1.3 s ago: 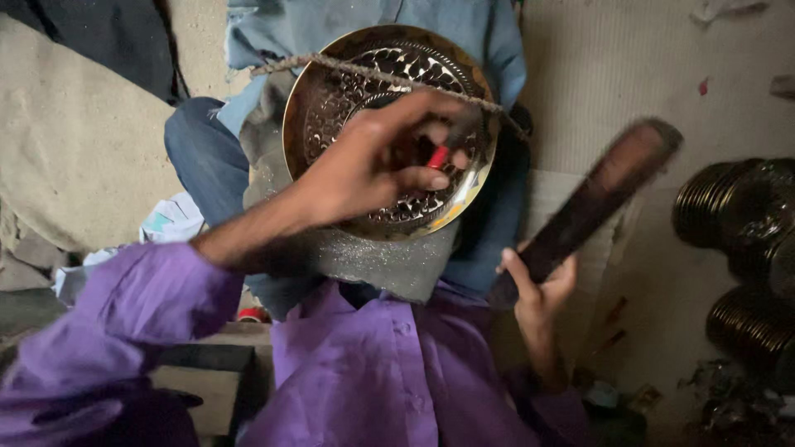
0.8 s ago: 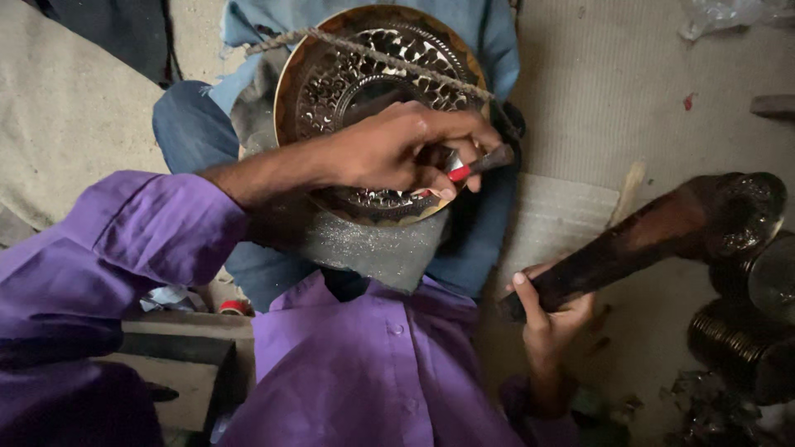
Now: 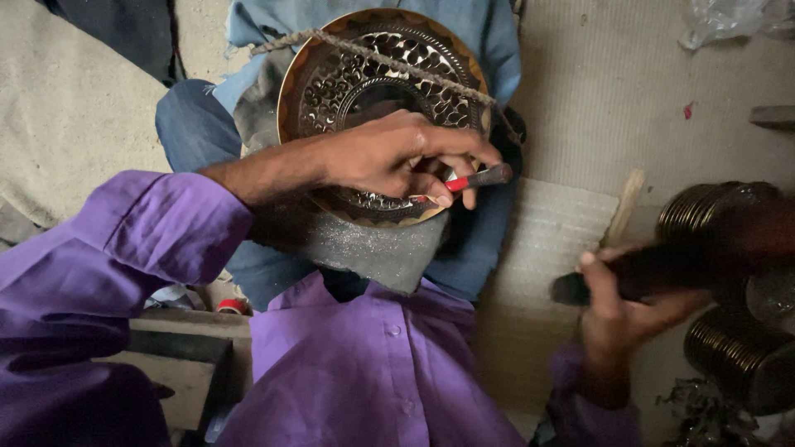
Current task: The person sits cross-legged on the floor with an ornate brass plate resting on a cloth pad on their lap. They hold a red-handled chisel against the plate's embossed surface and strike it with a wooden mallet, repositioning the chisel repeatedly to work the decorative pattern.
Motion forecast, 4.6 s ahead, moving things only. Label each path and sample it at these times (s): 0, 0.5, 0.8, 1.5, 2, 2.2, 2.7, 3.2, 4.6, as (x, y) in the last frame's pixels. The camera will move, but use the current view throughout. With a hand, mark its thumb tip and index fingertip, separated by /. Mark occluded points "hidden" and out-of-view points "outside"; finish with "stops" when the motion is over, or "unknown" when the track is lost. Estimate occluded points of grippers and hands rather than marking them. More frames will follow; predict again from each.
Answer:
red-handled metal chisel: (461, 184) (461, 183) (460, 184) (462, 183) (461, 181) (461, 181) (455, 142) (440, 149) (446, 159)
dark wooden mallet stick: (689, 263) (581, 196) (551, 196) (618, 175) (557, 193) (555, 192) (568, 176) (589, 170) (604, 104)
left hand: (449, 201)/(501, 163) (448, 197)/(502, 162) (447, 197)/(504, 164) (446, 196)/(502, 161) (430, 189)/(504, 162) (434, 188)/(501, 162) (445, 165)/(486, 115) (436, 172)/(453, 112) (447, 183)/(469, 122)
right hand: (592, 257)/(682, 242) (563, 250)/(600, 210) (564, 244)/(582, 219) (568, 239)/(591, 207) (575, 238)/(595, 207) (575, 237)/(604, 187) (530, 234)/(580, 180) (524, 219)/(557, 193) (568, 195)/(607, 103)

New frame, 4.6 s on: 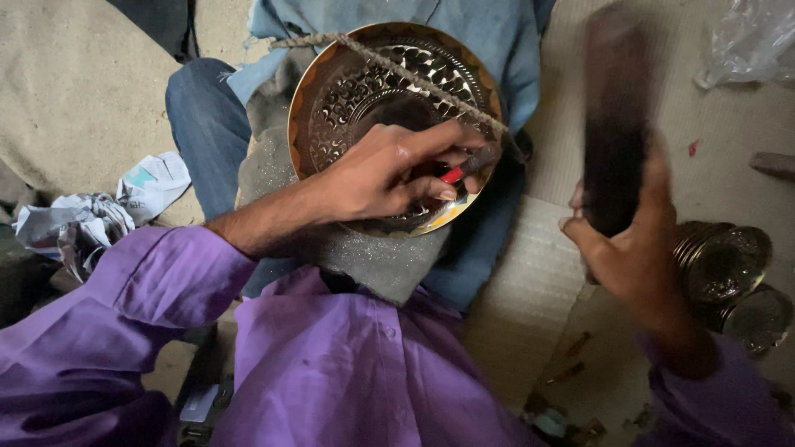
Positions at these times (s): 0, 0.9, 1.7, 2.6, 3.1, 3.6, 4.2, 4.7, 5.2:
red-handled metal chisel: (455, 174) (456, 176) (457, 176) (448, 174) (424, 153) (425, 166) stops
dark wooden mallet stick: (615, 137) (595, 151) (611, 134) (544, 153) (561, 136) (497, 143) (507, 131) (557, 119) (488, 127)
left hand: (453, 197)/(483, 140) (452, 197)/(483, 142) (454, 195)/(486, 145) (441, 187)/(465, 139) (433, 173)/(432, 122) (427, 181)/(426, 141) (429, 177)/(435, 130) stops
right hand: (568, 221)/(618, 137) (558, 212)/(638, 118) (569, 210)/(625, 118) (566, 212)/(624, 123) (557, 208)/(602, 124) (574, 196)/(567, 128) (564, 196)/(554, 110) (555, 194)/(568, 102) (574, 193)/(539, 121)

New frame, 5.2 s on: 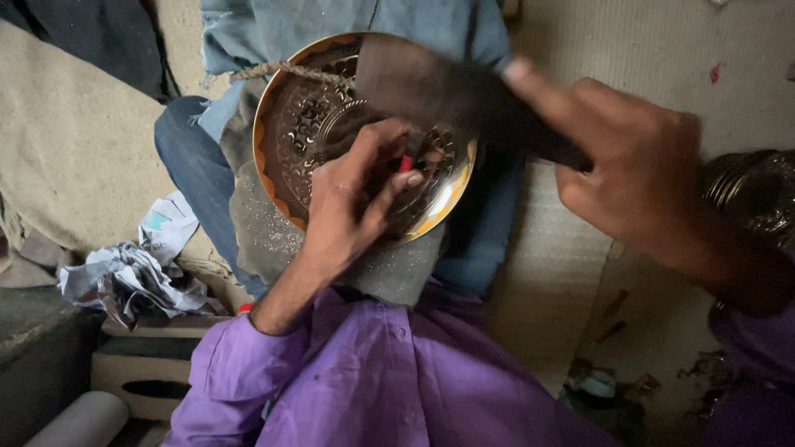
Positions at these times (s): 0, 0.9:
left hand: (412, 172)/(412, 123) (407, 170)/(398, 132)
right hand: (575, 153)/(520, 86) (562, 158)/(535, 73)

